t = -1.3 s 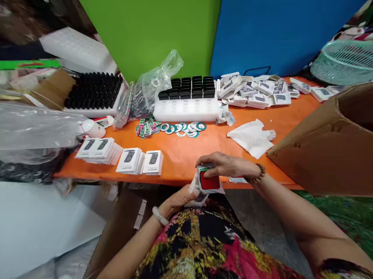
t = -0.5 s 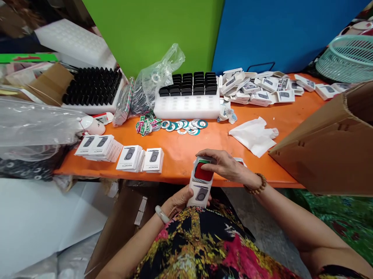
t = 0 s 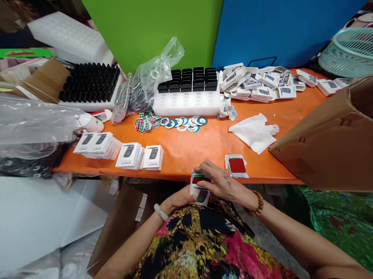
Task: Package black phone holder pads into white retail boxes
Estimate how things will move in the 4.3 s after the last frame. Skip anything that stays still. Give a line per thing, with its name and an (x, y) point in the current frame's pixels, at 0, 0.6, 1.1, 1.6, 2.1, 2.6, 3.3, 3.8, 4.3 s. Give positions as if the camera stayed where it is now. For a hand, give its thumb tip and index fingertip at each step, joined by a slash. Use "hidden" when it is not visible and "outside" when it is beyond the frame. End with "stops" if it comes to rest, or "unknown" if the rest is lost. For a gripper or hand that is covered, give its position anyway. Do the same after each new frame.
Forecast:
white retail box: (199, 195) (198, 194) (195, 193) (195, 192) (194, 194) (193, 195) (178, 161) (150, 150) (150, 149)
left hand: (196, 198)/(210, 190) (194, 192)/(189, 175) (191, 187)/(191, 182) (193, 180)/(188, 172) (191, 186)/(190, 185) (190, 183)/(188, 186) (182, 166)/(176, 150) (154, 153)/(152, 144) (152, 156)/(159, 152)
right hand: (200, 181)/(194, 173) (198, 191)/(194, 188) (201, 188)/(199, 182) (198, 179)/(200, 172) (197, 185)/(197, 186) (197, 183)/(196, 184) (184, 156)/(184, 150) (236, 86)/(239, 80) (245, 62)/(242, 68)

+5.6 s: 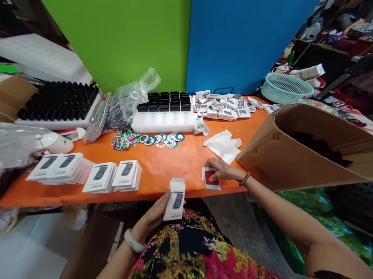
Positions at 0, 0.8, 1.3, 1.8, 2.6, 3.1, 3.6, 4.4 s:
red-backed pad in clear wrapper: (211, 178) (196, 178) (186, 183) (186, 192) hidden hidden hidden hidden
white retail box: (175, 201) (180, 206) (180, 208) (182, 213) (179, 211) (175, 217) (172, 216) (170, 219)
left hand: (171, 187)/(183, 199) (175, 188)/(189, 202) (171, 189)/(191, 203) (177, 198)/(193, 206) (180, 207)/(176, 192) (170, 204)/(173, 205) (170, 202)/(171, 205) (166, 206)/(166, 207)
right hand: (211, 178)/(207, 169) (194, 174)/(197, 167) (186, 179)/(190, 173) (184, 195)/(181, 191) (185, 200)/(180, 193) (179, 210)/(179, 206) (177, 203)/(181, 209) (172, 206)/(170, 206)

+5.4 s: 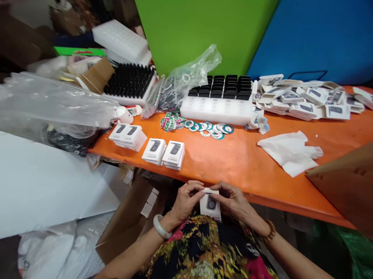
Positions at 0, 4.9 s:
left hand: (203, 191)/(204, 189) (177, 156)/(171, 156)
right hand: (210, 192)/(210, 190) (172, 146)/(175, 151)

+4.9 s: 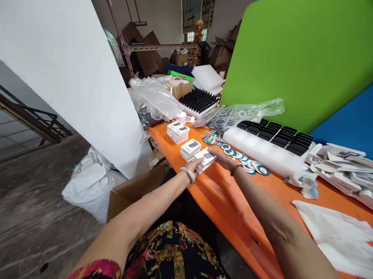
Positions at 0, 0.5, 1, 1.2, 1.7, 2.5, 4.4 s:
stack of white retail boxes: (205, 160) (218, 169) (220, 167) (222, 168) (222, 168) (222, 168) (135, 203)
left hand: (207, 157)/(202, 156) (217, 183)/(203, 161) (226, 181)/(204, 159) (225, 187)/(206, 158) (223, 184)/(206, 159) (223, 184)/(206, 160) unknown
right hand: (208, 149)/(207, 155) (228, 159)/(218, 156) (233, 156)/(217, 153) (234, 157)/(217, 154) (232, 158)/(217, 155) (228, 158)/(217, 155) (143, 210)/(140, 199)

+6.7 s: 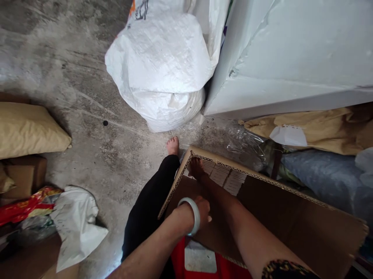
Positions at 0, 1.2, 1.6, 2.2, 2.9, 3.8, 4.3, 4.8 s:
stack of white retail boxes: hidden hidden hidden hidden hidden hidden outside (203, 176)

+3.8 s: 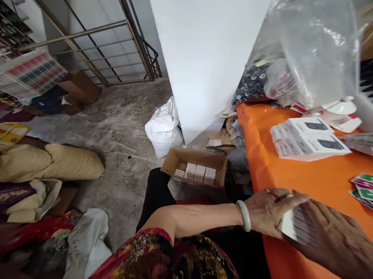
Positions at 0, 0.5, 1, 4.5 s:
stack of white retail boxes: (298, 224) (192, 165) (186, 169) (182, 176)
left hand: (297, 241)/(309, 196) (191, 175)/(187, 156) (184, 181)/(178, 180) (184, 181)/(180, 180)
right hand: (236, 179)/(234, 169) (196, 172)/(193, 157) (187, 172)/(186, 162) (183, 175)/(183, 170)

